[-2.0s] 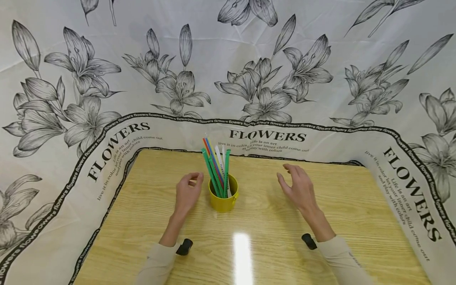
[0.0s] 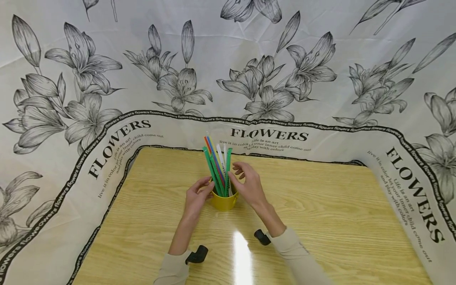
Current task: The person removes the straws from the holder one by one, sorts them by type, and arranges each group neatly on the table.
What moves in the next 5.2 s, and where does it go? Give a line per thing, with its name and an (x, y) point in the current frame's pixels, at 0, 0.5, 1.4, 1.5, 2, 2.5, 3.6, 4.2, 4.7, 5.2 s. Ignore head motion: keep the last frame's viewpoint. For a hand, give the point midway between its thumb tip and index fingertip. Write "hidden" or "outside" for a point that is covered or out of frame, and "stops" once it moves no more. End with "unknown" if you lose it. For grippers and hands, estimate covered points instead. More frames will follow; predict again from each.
green wrapped straw: (228, 173) (228, 173) (246, 168) (248, 167) (257, 166) (264, 173) (260, 193) (255, 198) (252, 202) (251, 205)
right hand: (237, 169) (235, 168) (256, 161) (259, 159) (272, 154) (275, 158) (270, 178) (263, 184) (260, 188) (258, 190)

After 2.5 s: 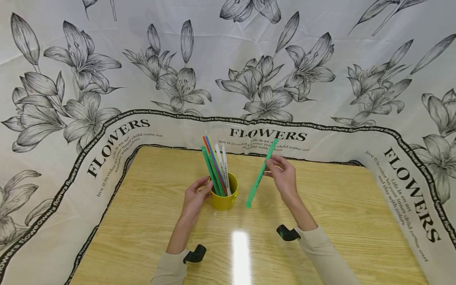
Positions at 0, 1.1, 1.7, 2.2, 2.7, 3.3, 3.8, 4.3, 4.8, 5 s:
green wrapped straw: (262, 173) (259, 193) (253, 198) (251, 202) (250, 204) stops
right hand: (274, 158) (268, 178) (262, 183) (258, 188) (257, 190) (256, 185) (253, 173) (243, 164) (234, 165) (233, 166)

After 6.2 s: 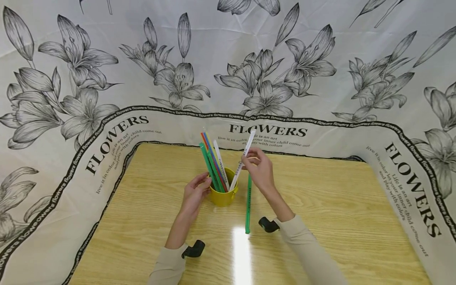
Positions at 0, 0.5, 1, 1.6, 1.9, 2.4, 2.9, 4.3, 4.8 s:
white wrapped straw: (242, 162) (249, 159) (255, 168) (258, 180) (259, 187) (258, 194) (256, 198) (253, 201) (253, 201)
right hand: (250, 155) (262, 149) (265, 156) (267, 168) (267, 174) (265, 181) (263, 186) (257, 172) (244, 163)

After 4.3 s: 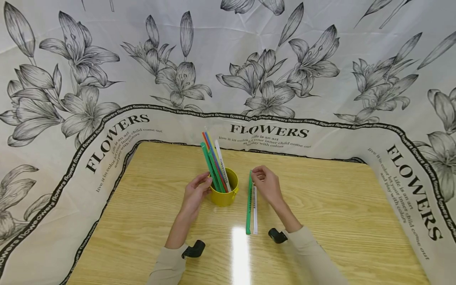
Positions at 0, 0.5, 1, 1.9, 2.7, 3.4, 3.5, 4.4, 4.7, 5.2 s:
white wrapped straw: (224, 165) (224, 165) (223, 165) (237, 159) (255, 162) (263, 179) (263, 181) (262, 197) (262, 200) (257, 200)
right hand: (258, 172) (245, 163) (231, 162) (245, 155) (266, 152) (271, 168) (272, 171) (270, 187) (268, 189) (266, 189)

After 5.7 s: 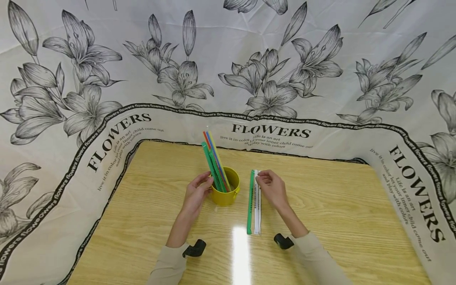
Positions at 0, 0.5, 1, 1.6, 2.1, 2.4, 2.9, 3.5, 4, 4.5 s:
green wrapped straw: (215, 167) (215, 167) (215, 167) (213, 166) (225, 168) (231, 166) (242, 162) (253, 165) (261, 178) (267, 190)
right hand: (263, 176) (248, 165) (231, 168) (223, 173) (231, 169) (238, 164) (252, 155) (263, 155) (270, 167) (275, 179)

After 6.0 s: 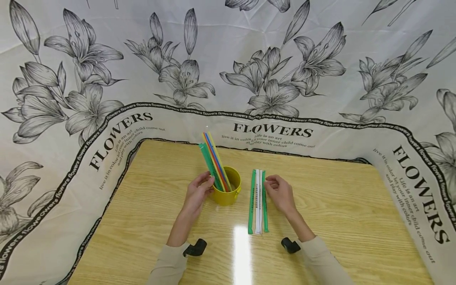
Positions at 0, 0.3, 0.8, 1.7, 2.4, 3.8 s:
right hand: (272, 181) (268, 175) (261, 167) (234, 166) (217, 169) (222, 168)

